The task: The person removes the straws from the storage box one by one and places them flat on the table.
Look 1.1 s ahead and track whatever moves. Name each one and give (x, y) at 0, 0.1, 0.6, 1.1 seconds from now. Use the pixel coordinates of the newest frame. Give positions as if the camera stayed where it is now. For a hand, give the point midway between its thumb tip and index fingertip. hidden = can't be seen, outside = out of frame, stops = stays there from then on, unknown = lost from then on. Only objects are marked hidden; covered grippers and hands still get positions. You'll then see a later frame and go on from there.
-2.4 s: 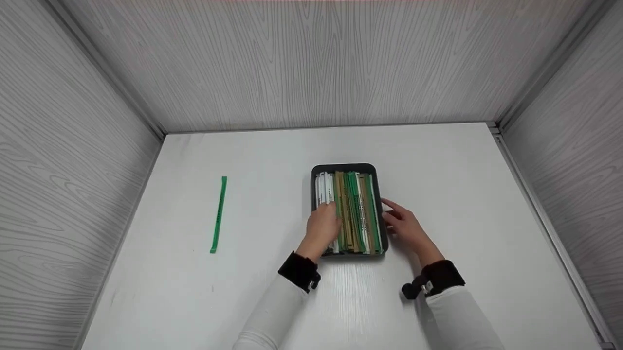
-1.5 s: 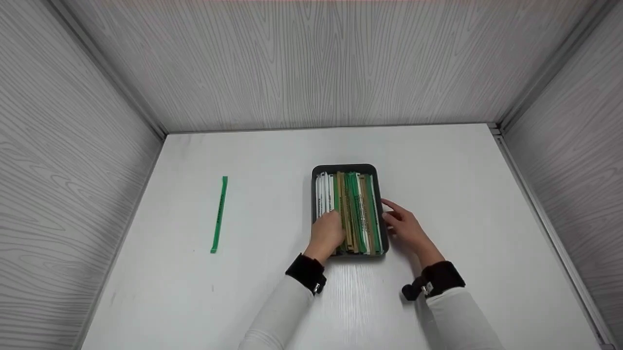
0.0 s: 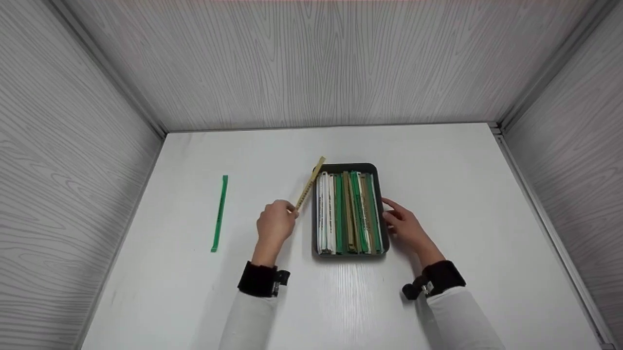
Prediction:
tan wrapped straw: (309, 187) (292, 184) (219, 192) (212, 211)
left hand: (292, 207) (277, 205) (211, 215) (202, 229)

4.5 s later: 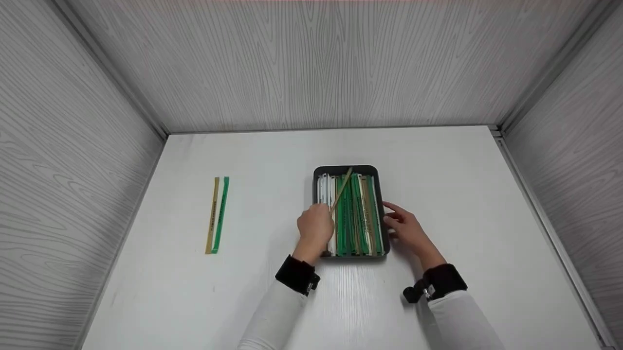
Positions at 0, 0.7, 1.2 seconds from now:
tan wrapped straw: (339, 196) (249, 188) (204, 207)
left hand: (322, 215) (234, 212) (194, 226)

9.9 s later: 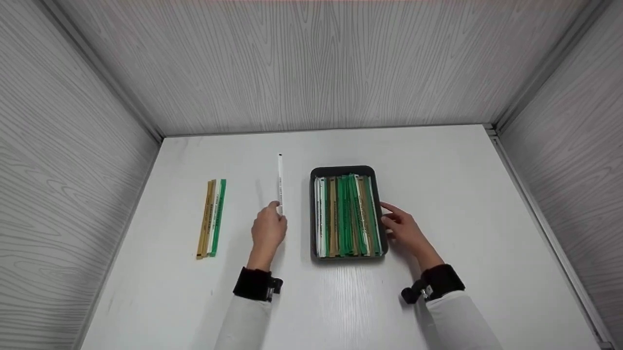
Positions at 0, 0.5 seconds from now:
white wrapped straw: (280, 190) (229, 203)
left hand: (277, 205) (225, 217)

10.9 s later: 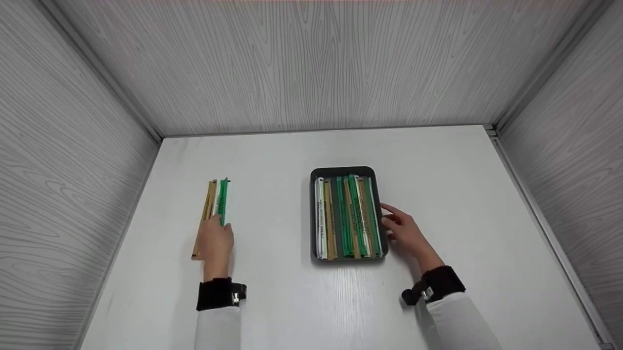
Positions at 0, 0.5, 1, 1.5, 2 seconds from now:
white wrapped straw: (322, 218) (322, 218) (322, 208) (326, 205) (316, 199)
left hand: (222, 216) (310, 214) (323, 230) (324, 227) (309, 216)

